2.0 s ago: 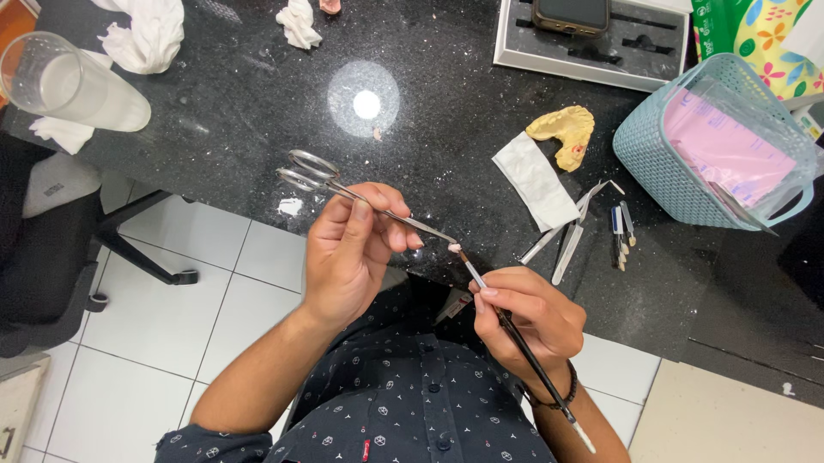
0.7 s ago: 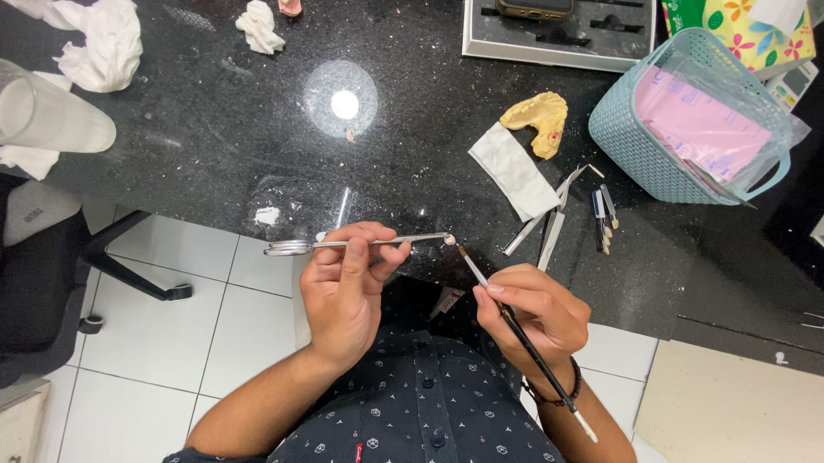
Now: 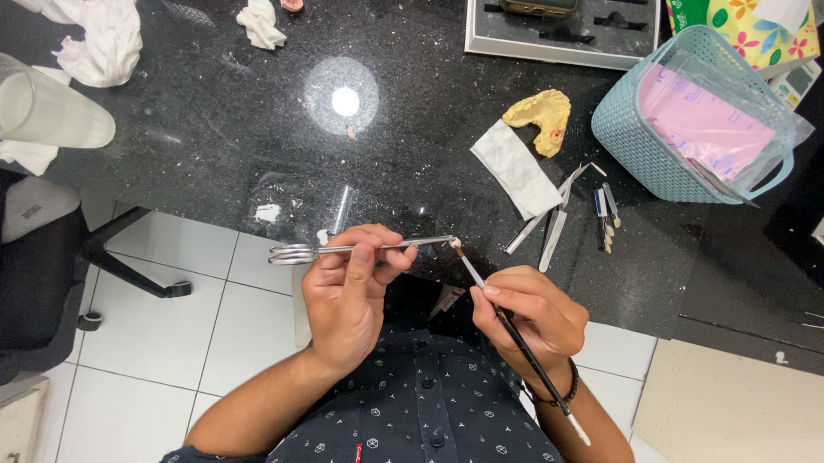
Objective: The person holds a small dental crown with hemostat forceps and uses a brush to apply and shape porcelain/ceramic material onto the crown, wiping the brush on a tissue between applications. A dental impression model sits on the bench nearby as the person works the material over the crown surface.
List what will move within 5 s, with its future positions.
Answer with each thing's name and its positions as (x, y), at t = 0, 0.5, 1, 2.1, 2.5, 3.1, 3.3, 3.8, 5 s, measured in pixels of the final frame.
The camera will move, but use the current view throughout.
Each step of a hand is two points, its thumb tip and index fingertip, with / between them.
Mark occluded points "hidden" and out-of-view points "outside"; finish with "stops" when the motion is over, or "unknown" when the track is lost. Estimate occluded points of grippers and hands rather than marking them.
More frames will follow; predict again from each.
steel hemostat forceps: (360, 248) (362, 251) (362, 252) (377, 268) (426, 292) (347, 271) (344, 272) (360, 265) (354, 280)
small dental crown: (456, 242) (455, 244) (453, 244) (462, 294) (483, 335) (440, 278) (440, 294) (441, 304) (445, 313)
black-handled porcelain brush: (521, 345) (520, 344) (520, 345) (591, 317) (539, 303) (510, 224) (511, 227) (537, 338) (563, 323)
folded white tissue: (516, 168) (516, 168) (516, 168) (516, 168) (516, 168) (484, 153) (484, 157) (461, 277) (501, 240)
left hand: (361, 250)/(381, 243) (364, 252)/(384, 245) (365, 253)/(385, 247) (387, 268)/(406, 266) (445, 297)/(459, 297) (395, 272)/(407, 264) (391, 278)/(399, 270) (399, 278)/(405, 273) (402, 296)/(405, 288)
right hand: (473, 288)/(492, 285) (472, 289)/(494, 286) (474, 289)/(492, 286) (534, 267)/(539, 264) (442, 267)/(487, 261) (490, 196)/(497, 178) (492, 197)/(497, 194) (486, 294)/(526, 317) (516, 263)/(546, 292)

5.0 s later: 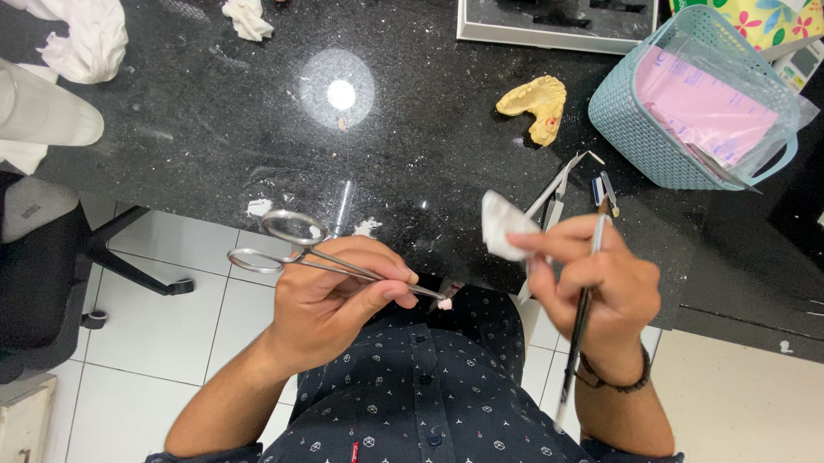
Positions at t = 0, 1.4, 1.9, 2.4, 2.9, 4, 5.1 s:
steel hemostat forceps: (342, 266) (331, 315) (342, 331) (343, 329) (346, 328) (346, 335) (373, 212)
small dental crown: (445, 304) (446, 280) (445, 281) (448, 281) (449, 281) (450, 288) (456, 249)
black-handled porcelain brush: (581, 315) (549, 368) (549, 365) (548, 366) (550, 369) (550, 372) (551, 343)
folded white tissue: (506, 226) (522, 174) stops
left hand: (397, 284)/(401, 276) (402, 302)/(400, 282) (409, 317)/(407, 292) (410, 315)/(406, 292) (413, 316)/(411, 291) (414, 323)/(412, 296) (397, 220)/(408, 217)
right hand: (527, 248)/(561, 280) (493, 326)/(511, 315) (498, 327)/(516, 318) (492, 325)/(509, 316) (496, 328)/(514, 319) (495, 330)/(513, 319) (499, 296)/(515, 289)

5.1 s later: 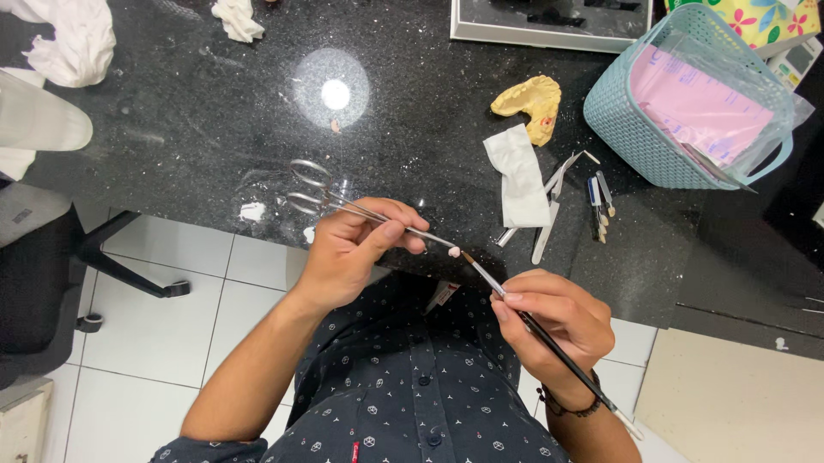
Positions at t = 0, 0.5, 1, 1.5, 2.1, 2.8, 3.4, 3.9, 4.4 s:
steel hemostat forceps: (369, 215) (366, 219) (363, 219) (363, 221) (358, 235) (350, 267) stops
black-handled porcelain brush: (550, 343) (544, 342) (539, 342) (539, 344) (561, 338) (528, 339) (524, 341) (527, 342) (520, 347)
left hand: (394, 223)/(405, 219) (394, 227)/(407, 226) (390, 229)/(405, 227) (390, 230)/(405, 228) (398, 243)/(409, 238) (396, 258)/(405, 249) stops
right hand: (497, 297)/(513, 290) (494, 292)/(513, 285) (488, 291)/(506, 285) (489, 293)/(507, 286) (511, 289)/(528, 282) (491, 297)/(507, 291) (484, 295)/(503, 288) (490, 297)/(509, 289) (483, 300)/(499, 294)

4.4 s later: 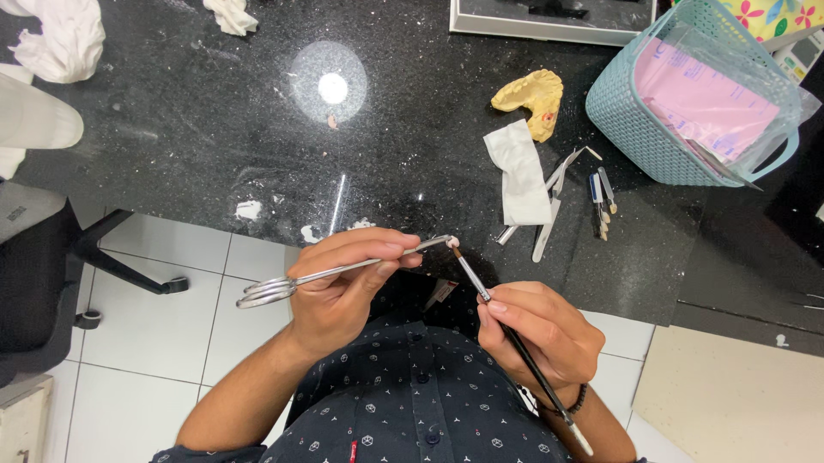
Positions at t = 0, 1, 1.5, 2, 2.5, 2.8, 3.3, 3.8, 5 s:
steel hemostat forceps: (342, 268) (342, 267) (342, 267) (342, 268) (340, 250) (347, 216) (411, 174) (461, 184) (406, 199)
small dental crown: (452, 242) (453, 243) (453, 244) (454, 245) (450, 260) (437, 277) (397, 266) (422, 273) (377, 307)
black-handled porcelain brush: (521, 350) (532, 347) (528, 350) (533, 350) (568, 344) (586, 333) (569, 314) (544, 315) (549, 379)
left hand: (391, 260)/(402, 248) (391, 261)/(402, 249) (391, 261)/(402, 249) (392, 260)/(400, 249) (380, 251)/(395, 239) (374, 227)/(386, 208) (417, 193)/(432, 177) (461, 207)/(471, 204) (392, 202)/(413, 219)
right hand: (484, 302)/(500, 296) (495, 298)/(510, 292) (493, 301)/(509, 294) (497, 299)/(513, 291) (537, 291)/(552, 286) (582, 313)/(570, 280) (525, 286)/(517, 260) (501, 291)/(509, 283) (505, 363)/(520, 353)

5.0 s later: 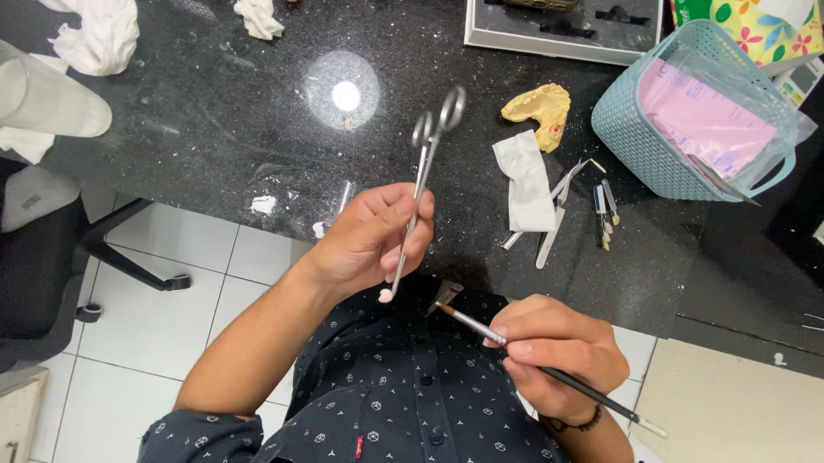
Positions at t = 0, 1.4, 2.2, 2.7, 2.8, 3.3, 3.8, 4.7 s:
steel hemostat forceps: (417, 195) (449, 217) (425, 206) (369, 207) (402, 214) (455, 294) (483, 207) (483, 219)
small dental crown: (385, 296) (418, 304) (440, 304) (444, 272) (441, 306) (387, 361) (405, 183) (413, 214)
black-handled porcelain brush: (547, 368) (533, 370) (620, 330) (589, 255) (593, 225) (533, 193) (615, 205) (616, 219)
left hand: (404, 197)/(423, 214) (438, 217)/(468, 232) (420, 212)/(443, 213) (391, 212)/(400, 213) (415, 222)/(424, 225) (461, 296)/(458, 310) (454, 219)/(478, 186) (458, 225)/(478, 214)
right hand: (506, 352)/(520, 341) (485, 344)/(504, 335) (601, 313)/(584, 281) (554, 222)/(546, 201) (543, 206)/(554, 176) (470, 207)/(466, 177) (563, 172)/(573, 170) (556, 185)/(579, 182)

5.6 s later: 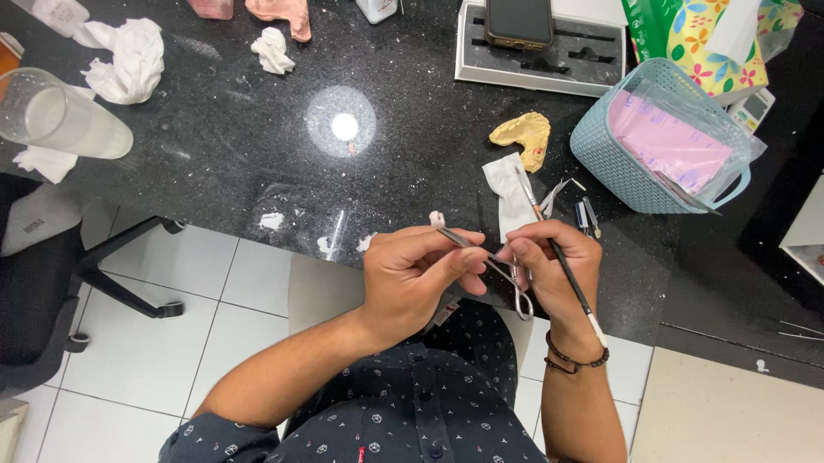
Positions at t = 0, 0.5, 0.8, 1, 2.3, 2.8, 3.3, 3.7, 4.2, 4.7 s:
steel hemostat forceps: (487, 258) (494, 242) (493, 240) (480, 245) (434, 277) (436, 278) (377, 305) (376, 291) (348, 318) (359, 326)
small dental crown: (436, 219) (438, 183) (436, 180) (443, 162) (460, 289) (461, 287) (437, 242) (421, 221) (357, 239) hidden
black-handled porcelain brush: (561, 257) (577, 291) (574, 291) (533, 261) (580, 340) (582, 341) (592, 307) (579, 259) (393, 130) (33, 65)
left hand: (471, 250)/(478, 242) (480, 224)/(487, 221) (477, 222)/(480, 219) (465, 213)/(473, 210) (418, 290)/(431, 269) (419, 289)/(427, 275) (414, 274)/(402, 303) (397, 253)/(414, 260) (348, 276)/(375, 267) (367, 290)/(384, 287)
right hand: (517, 237)/(513, 237) (499, 240)/(484, 258) (497, 242)/(483, 258) (497, 243)/(491, 253) (544, 333)/(561, 324) (552, 335)/(565, 325) (569, 298)/(570, 288) (552, 238)/(559, 231) (386, 126)/(369, 120) outside/(18, 74)

